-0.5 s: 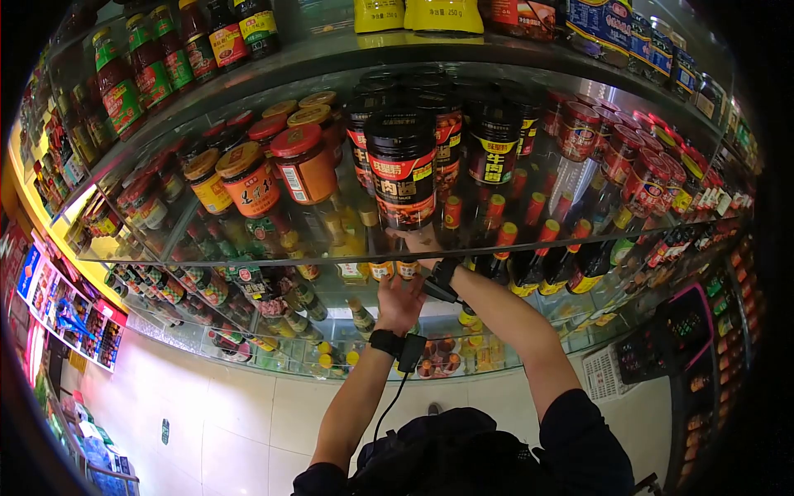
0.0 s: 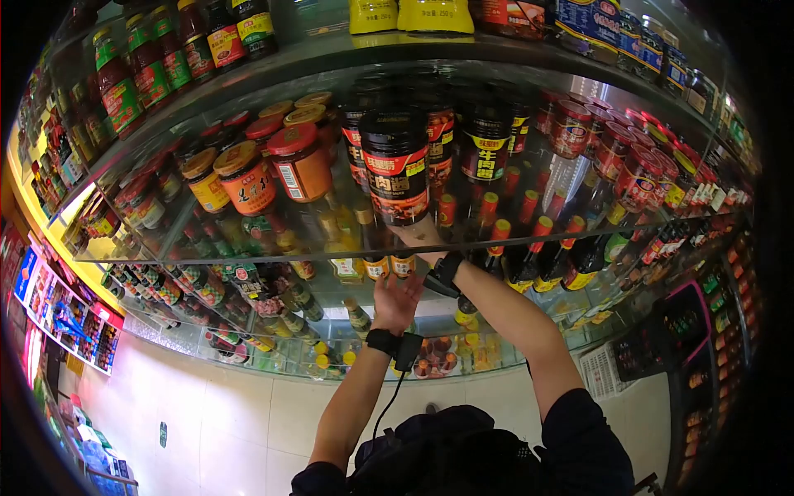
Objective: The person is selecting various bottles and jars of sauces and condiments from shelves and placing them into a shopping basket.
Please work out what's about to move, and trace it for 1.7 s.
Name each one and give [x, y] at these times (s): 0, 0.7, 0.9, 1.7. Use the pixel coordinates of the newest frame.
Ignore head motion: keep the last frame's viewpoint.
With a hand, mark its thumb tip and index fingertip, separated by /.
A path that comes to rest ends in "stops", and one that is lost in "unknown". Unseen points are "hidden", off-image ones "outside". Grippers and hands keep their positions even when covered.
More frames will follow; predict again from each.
left hand: [380, 272]/[398, 267] [360, 335]/[373, 331] [363, 363]/[373, 362] [482, 406]/[488, 406]
right hand: [389, 218]/[392, 200] [412, 301]/[415, 275] [427, 354]/[425, 348] [523, 420]/[520, 418]

